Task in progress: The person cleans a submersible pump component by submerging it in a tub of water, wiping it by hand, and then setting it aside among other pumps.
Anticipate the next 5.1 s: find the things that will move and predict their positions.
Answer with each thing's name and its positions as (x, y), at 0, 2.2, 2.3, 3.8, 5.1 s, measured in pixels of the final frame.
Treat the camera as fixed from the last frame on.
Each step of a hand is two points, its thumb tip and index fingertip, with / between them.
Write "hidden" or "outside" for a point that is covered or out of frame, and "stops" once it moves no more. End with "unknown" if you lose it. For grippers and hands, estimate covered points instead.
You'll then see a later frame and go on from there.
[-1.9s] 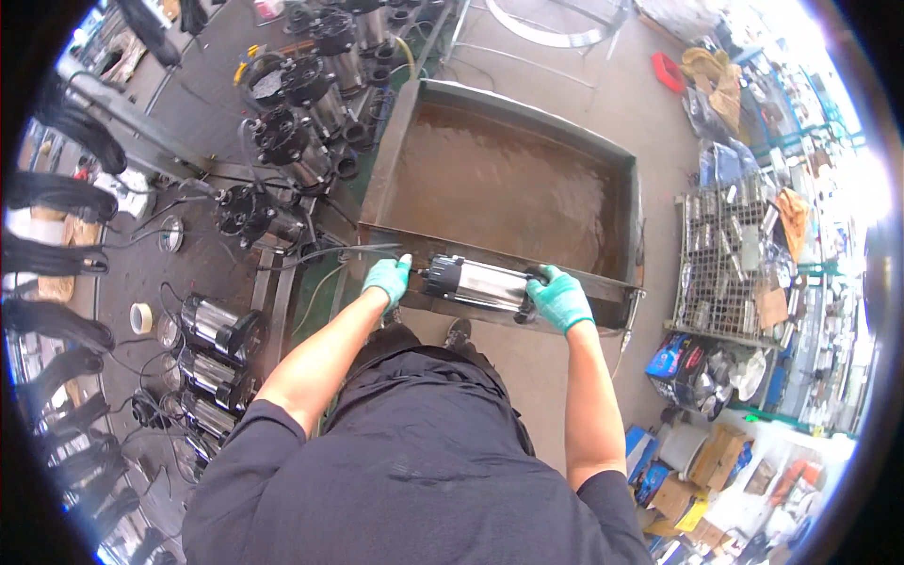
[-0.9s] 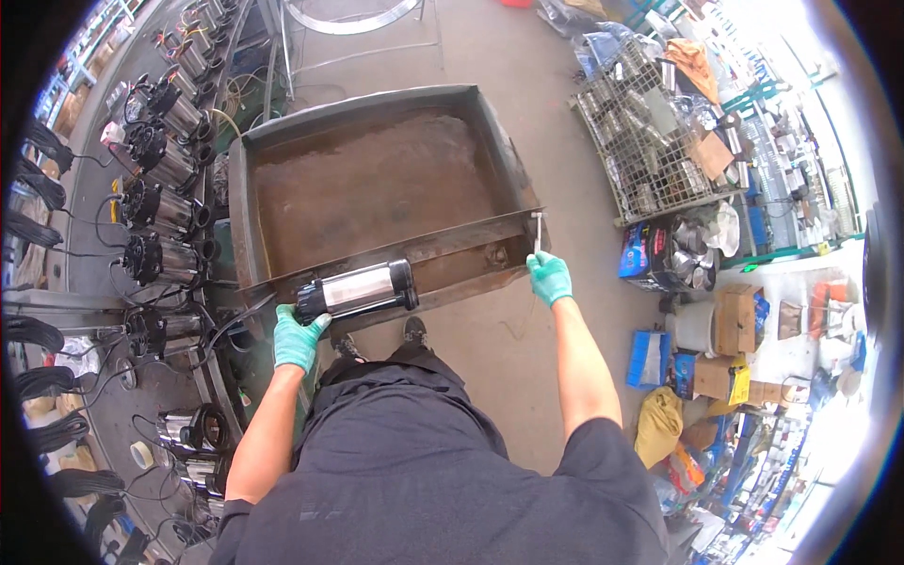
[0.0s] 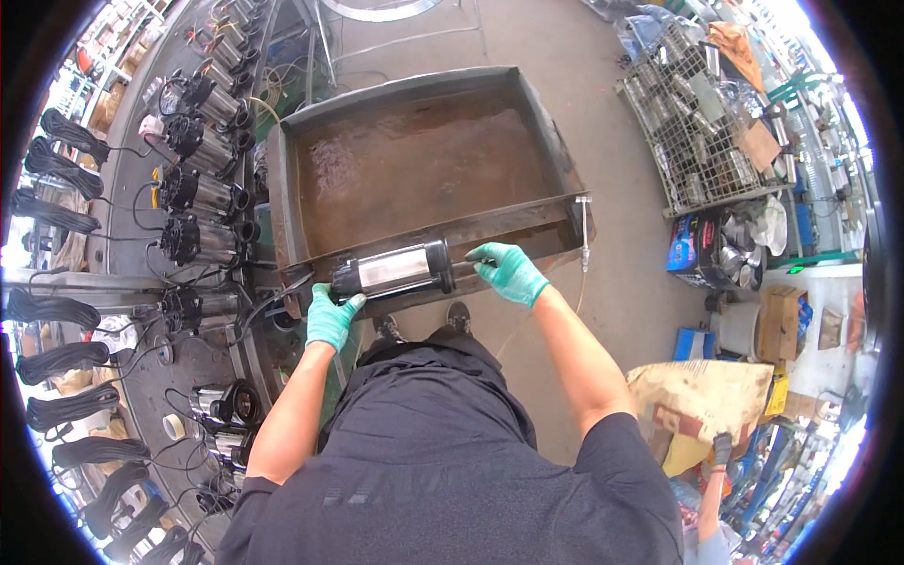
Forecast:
right hand: (478, 266)/(471, 257) (478, 240)/(477, 267) (477, 238)/(475, 266) (475, 255)/(482, 264) (476, 252)/(475, 263)

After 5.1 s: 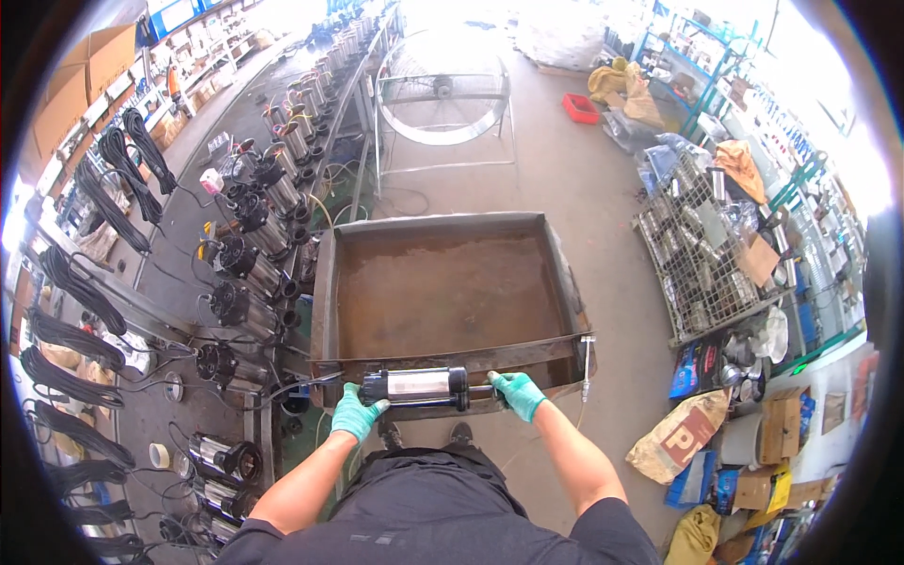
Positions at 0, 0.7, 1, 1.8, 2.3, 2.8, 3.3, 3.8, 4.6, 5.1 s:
metal tube fitting with crossbar: hidden hidden hidden hidden hidden hidden hidden (337, 376) (330, 374) (362, 387)
metal air nozzle with hose: (586, 367) (586, 367) (585, 361) (535, 416) (517, 418) (523, 420) (589, 375) (587, 367) stops
left hand: (385, 404)/(359, 388) (388, 404)/(363, 388) (382, 400)/(359, 387) (382, 400)/(356, 387) (381, 402)/(353, 387) (385, 401)/(357, 385) (388, 403)/(356, 387) (327, 377)/(324, 366) (324, 367)/(320, 366) (342, 377)/(347, 382)
right hand: (489, 378)/(487, 388) (489, 381)/(498, 396) (576, 373)/(594, 371) (521, 377)/(516, 380) (509, 380)/(504, 382) (514, 382)/(508, 378) (581, 342)/(590, 340) (496, 351)/(503, 339) (464, 349)/(468, 344) (466, 349)/(468, 344)

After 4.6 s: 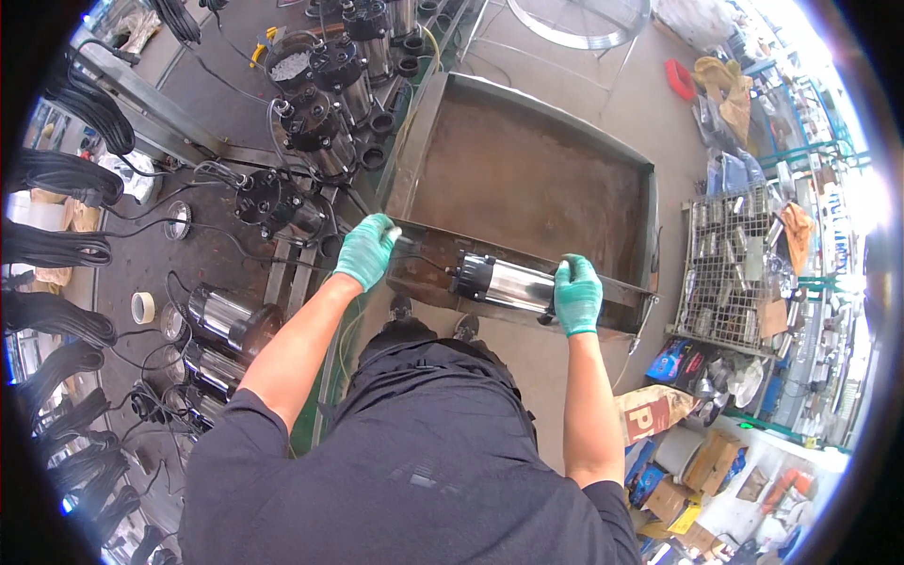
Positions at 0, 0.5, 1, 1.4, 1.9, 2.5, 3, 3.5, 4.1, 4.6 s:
metal tube fitting with crossbar: (400, 237) (432, 262) (429, 265) (435, 265) (429, 264) (426, 259) (423, 259) stops
left hand: (396, 228)/(388, 224) (414, 244)/(415, 252) (412, 267)/(423, 235) (416, 250)/(424, 246) (418, 260)/(417, 258) (417, 243)/(411, 256) (412, 271)/(400, 255) (413, 258)/(409, 260) (412, 259)/(394, 253) (409, 246)/(405, 257)

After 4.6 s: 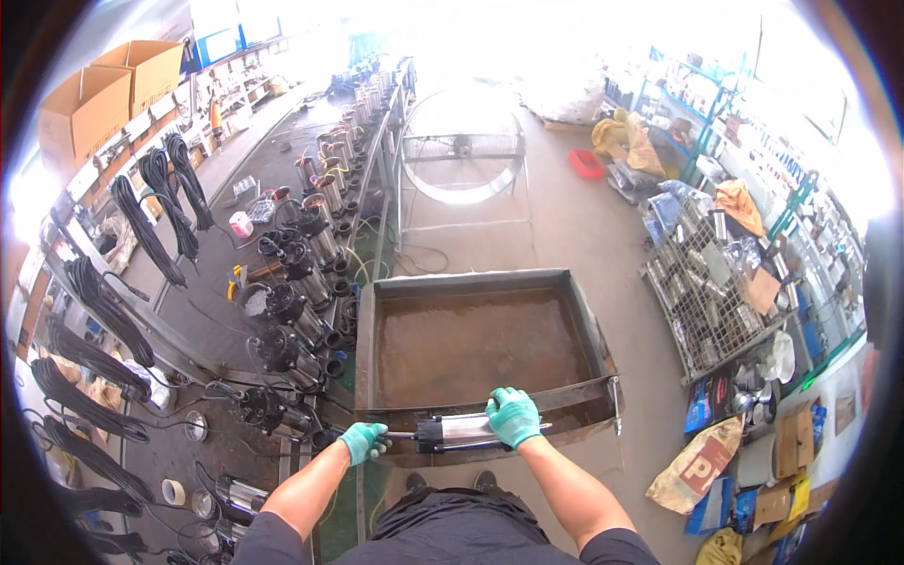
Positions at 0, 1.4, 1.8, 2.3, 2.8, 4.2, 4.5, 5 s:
steel and black submersible pump: (465, 431) (469, 428) (468, 433) (470, 434) (469, 434) (470, 430) (470, 430) (502, 404)
metal tube fitting with crossbar: (398, 435) (396, 431) (396, 431) (396, 431) (396, 431) (396, 431) (396, 431) (415, 403)
metal air nozzle with hose: (616, 404) (410, 447) (361, 458) (359, 454) (357, 452) (621, 402) (613, 398) (613, 398)
left hand: (387, 427)/(388, 436) (379, 425)/(386, 418) (352, 417)/(362, 431) (368, 417)/(374, 430) (371, 417)/(376, 431) (353, 445)/(346, 432) (362, 450)/(353, 440) (357, 476)/(346, 476)
right hand: (492, 401)/(496, 398) (437, 471)/(437, 457) (487, 413)/(491, 405) (496, 407)/(497, 403) (494, 409)/(495, 401) (614, 417)/(623, 409) (535, 412)/(538, 396) (552, 379)/(548, 383)

